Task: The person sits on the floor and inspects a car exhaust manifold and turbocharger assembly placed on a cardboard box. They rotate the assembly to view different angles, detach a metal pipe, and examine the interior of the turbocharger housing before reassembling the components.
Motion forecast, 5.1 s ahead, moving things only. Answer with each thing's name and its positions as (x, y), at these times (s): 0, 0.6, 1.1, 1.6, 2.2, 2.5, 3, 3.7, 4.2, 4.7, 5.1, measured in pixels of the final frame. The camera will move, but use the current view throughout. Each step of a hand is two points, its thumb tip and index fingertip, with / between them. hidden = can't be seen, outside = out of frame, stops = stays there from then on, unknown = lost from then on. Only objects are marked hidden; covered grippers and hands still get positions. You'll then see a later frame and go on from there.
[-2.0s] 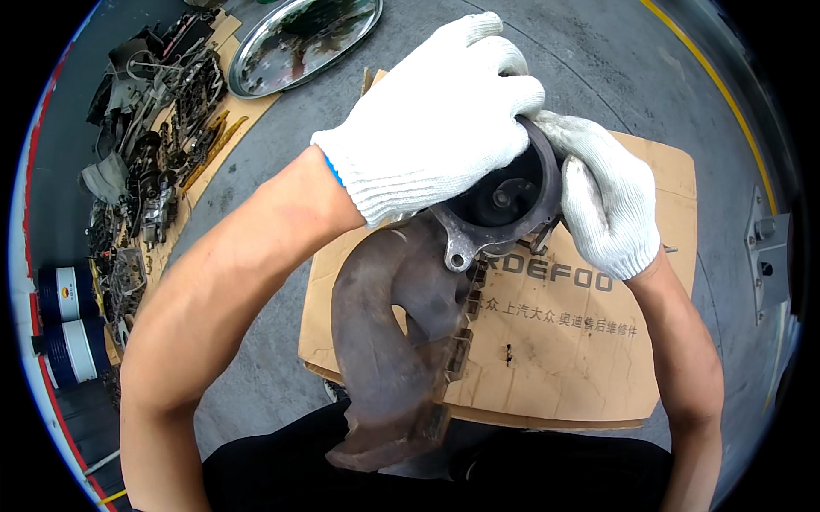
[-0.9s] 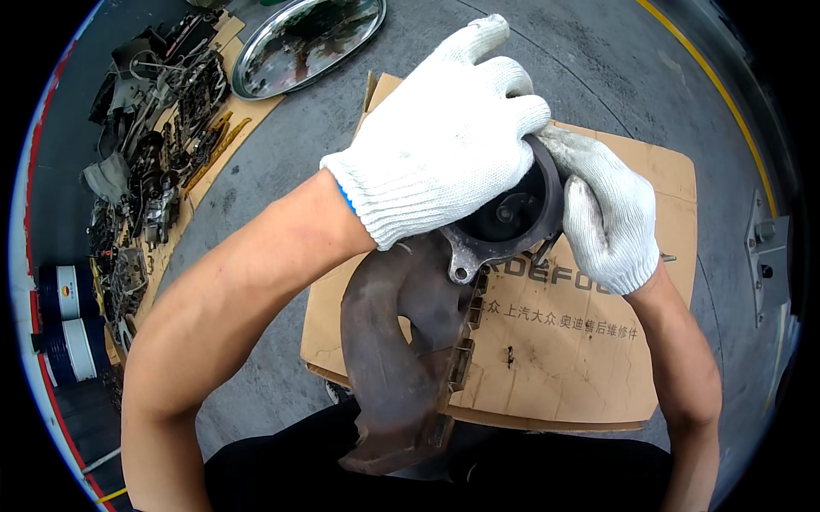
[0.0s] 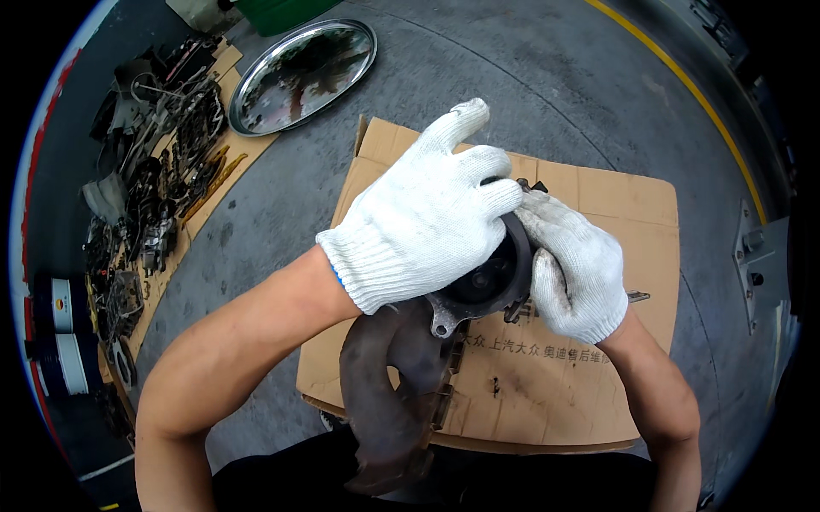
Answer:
turbocharger and exhaust manifold assembly: (429, 330) (430, 328) (430, 329) (434, 318) (431, 251) (425, 230) (430, 209) (472, 231) (448, 283) (415, 264) (407, 264)
left hand: (479, 227)/(484, 229) (477, 226)/(486, 227) (476, 223)/(483, 216) (480, 214)/(485, 212) (356, 176)/(389, 168) (208, 178)/(356, 195) (273, 94)/(318, 109) (413, 198)/(457, 120) (231, 245)/(280, 231) (226, 225)/(251, 222) (218, 232)/(248, 229)
right hand: (544, 255)/(524, 210) (537, 252)/(524, 211) (538, 250)/(523, 210) (546, 237)/(527, 204) (504, 159)/(493, 144) (480, 123)/(485, 128) (459, 103)/(468, 108) (444, 116)/(461, 123) (582, 177)/(574, 179) (547, 283)/(549, 281) (557, 281)/(556, 287)

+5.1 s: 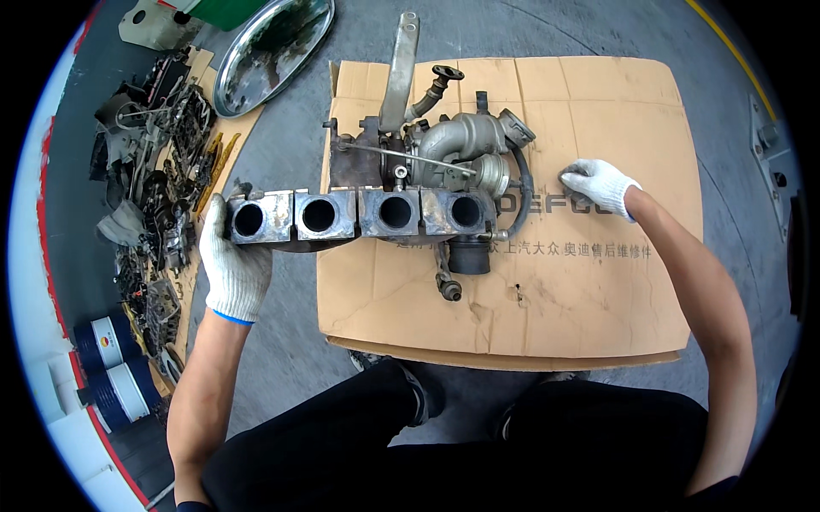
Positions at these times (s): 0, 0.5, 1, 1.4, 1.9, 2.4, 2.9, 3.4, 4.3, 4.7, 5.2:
left hand: (213, 194)/(241, 184) (220, 204)/(241, 191) (227, 222)/(243, 206) (225, 216)/(244, 207) (223, 202)/(244, 208) stops
right hand: (567, 176)/(569, 185) (583, 169)/(580, 178) (589, 165)/(582, 174) (596, 167)/(589, 177) stops

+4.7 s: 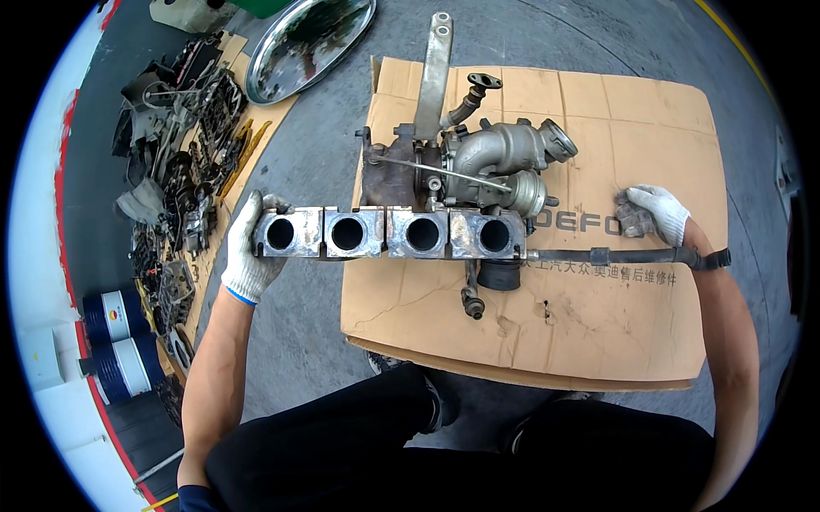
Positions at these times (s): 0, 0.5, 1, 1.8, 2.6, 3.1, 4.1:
left hand: (251, 191)/(275, 202) (252, 191)/(276, 202) (253, 190)/(277, 202) (248, 190)/(273, 203) (249, 189)/(275, 202) (275, 199)/(281, 207) (404, 204)/(394, 199)

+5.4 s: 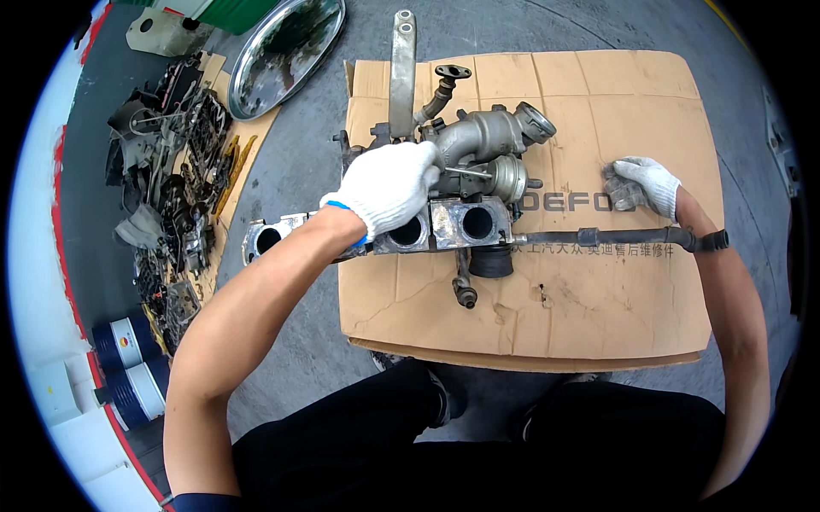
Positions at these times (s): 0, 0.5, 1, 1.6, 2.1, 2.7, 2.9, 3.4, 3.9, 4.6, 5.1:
left hand: (435, 173)/(426, 170) (469, 229)/(465, 206) (482, 246)/(465, 211) (457, 197)/(483, 160) (452, 217)/(437, 216) (454, 324)/(441, 309) (452, 316)/(444, 287) (464, 308)/(468, 278) (465, 297)/(459, 264) (431, 295)/(427, 264) (419, 294)/(420, 266)

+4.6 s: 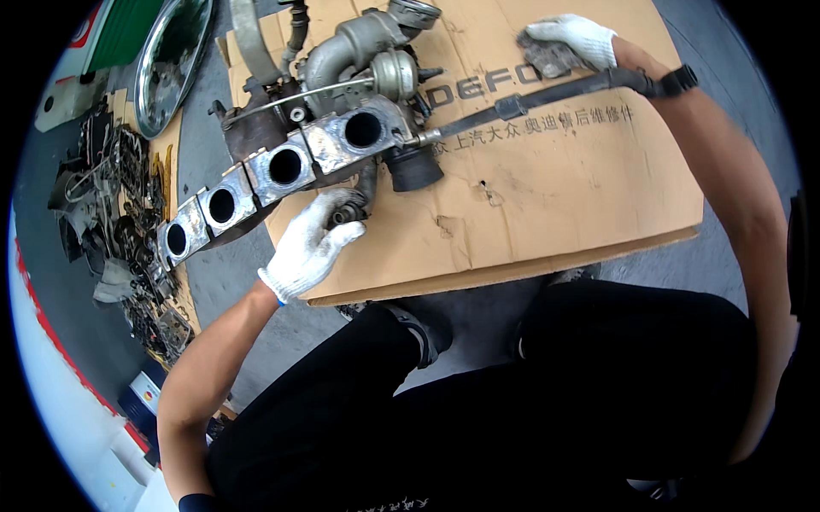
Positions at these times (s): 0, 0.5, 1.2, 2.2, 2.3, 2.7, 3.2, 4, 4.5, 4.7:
turbocharger and exhaust manifold assembly: (297, 122) (297, 122) (310, 117) (332, 61) (358, 32) (323, 6) outside outside (324, 4) (325, 5)
left hand: (363, 229)/(352, 198) (350, 233)/(346, 203) (146, 222)/(178, 183) (90, 101)/(140, 36) (85, 97)/(131, 44) unknown
right hand: (535, 28)/(526, 40) (532, 32)/(529, 34) outside/(571, 1) (449, 94)/(424, 26) (436, 59)/outside outside outside (364, 167)/(326, 137) (370, 145)/(372, 78) (365, 140)/(378, 68)

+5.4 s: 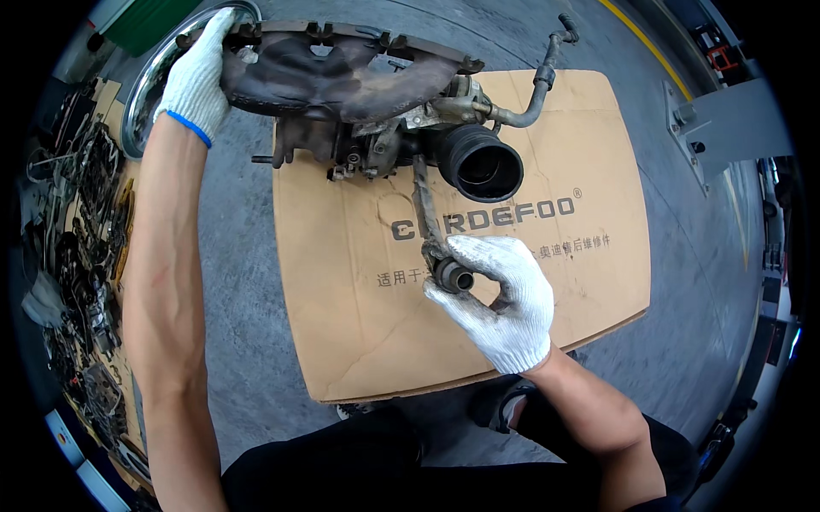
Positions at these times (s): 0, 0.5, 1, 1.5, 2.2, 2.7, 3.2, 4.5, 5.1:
turbocharger and exhaust manifold assembly: (372, 109) (376, 110) (381, 114) (383, 108) (395, 107) (398, 106) (392, 105) (395, 106) (407, 99)
left hand: (224, 15)/(231, 15) (234, 2)/(242, 7) outside outside outside outside outside outside outside
right hand: (436, 292)/(454, 245) (426, 300)/(437, 261) (437, 291)/(458, 240) (558, 191)/(552, 156) (508, 199)/(549, 164) (547, 154)/(562, 142) (545, 112)/(551, 105) (569, 94)/(579, 95) (589, 295)/(594, 287)

